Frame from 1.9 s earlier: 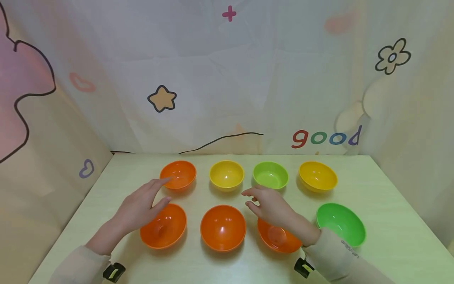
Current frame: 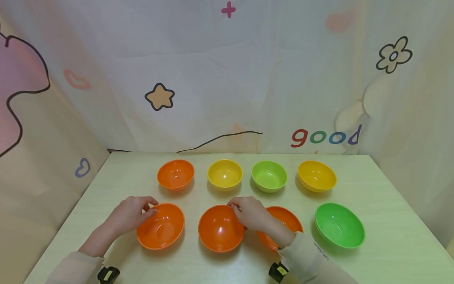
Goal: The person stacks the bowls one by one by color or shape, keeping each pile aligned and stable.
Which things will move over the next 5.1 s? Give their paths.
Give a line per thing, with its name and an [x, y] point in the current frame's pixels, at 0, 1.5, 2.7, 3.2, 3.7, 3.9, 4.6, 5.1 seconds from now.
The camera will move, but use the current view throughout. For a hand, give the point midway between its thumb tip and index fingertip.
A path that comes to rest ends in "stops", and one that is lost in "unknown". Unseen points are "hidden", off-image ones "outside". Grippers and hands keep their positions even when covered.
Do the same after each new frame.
orange plastic bowl: [160, 226] [161, 227] [176, 209] [195, 208] [209, 213] [212, 217] [217, 222] [219, 224]
left hand: [163, 206] [163, 206] [176, 189] [195, 187] [208, 192] [211, 194] [215, 198] [217, 200]

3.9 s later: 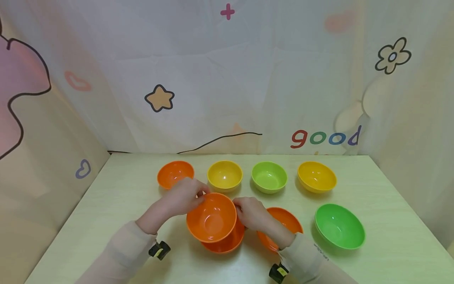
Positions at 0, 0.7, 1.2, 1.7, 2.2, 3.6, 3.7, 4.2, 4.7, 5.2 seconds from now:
orange plastic bowl: [211, 218] [216, 222] [218, 225] [220, 226] stops
left hand: [211, 195] [215, 199] [217, 201] [219, 201] stops

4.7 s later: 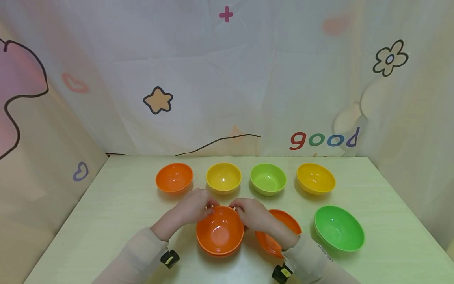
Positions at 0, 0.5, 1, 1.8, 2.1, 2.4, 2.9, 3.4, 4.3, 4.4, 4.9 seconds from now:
left hand: [218, 206] [218, 206] [217, 204] [206, 203] [204, 204] [205, 206] [207, 207] [208, 212] stops

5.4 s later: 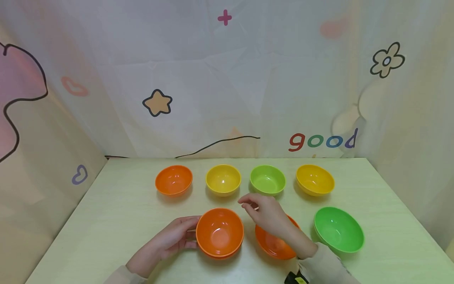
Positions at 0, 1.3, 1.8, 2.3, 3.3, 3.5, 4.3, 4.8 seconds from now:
right hand: [241, 201] [274, 203] [278, 207] [281, 210] [284, 216] stops

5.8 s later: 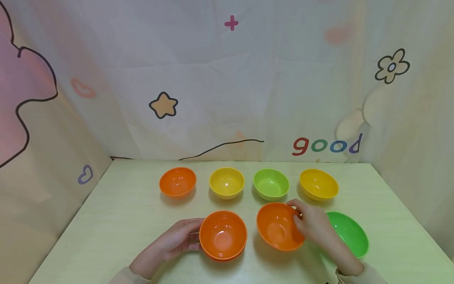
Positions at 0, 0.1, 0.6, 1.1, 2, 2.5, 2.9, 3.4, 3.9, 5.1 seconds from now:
orange plastic bowl: [281, 226] [280, 224] [273, 217] [259, 213] [235, 218] [228, 224] [225, 226] [223, 230] stops
right hand: [287, 206] [286, 205] [280, 197] [266, 193] [244, 196] [236, 201] [233, 202] [232, 204] stops

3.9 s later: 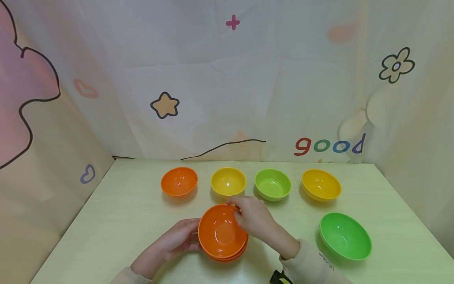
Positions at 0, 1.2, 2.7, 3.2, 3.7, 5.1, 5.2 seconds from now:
right hand: [231, 205] [232, 205] [231, 207] [230, 208] [230, 208] [248, 204] [252, 203]

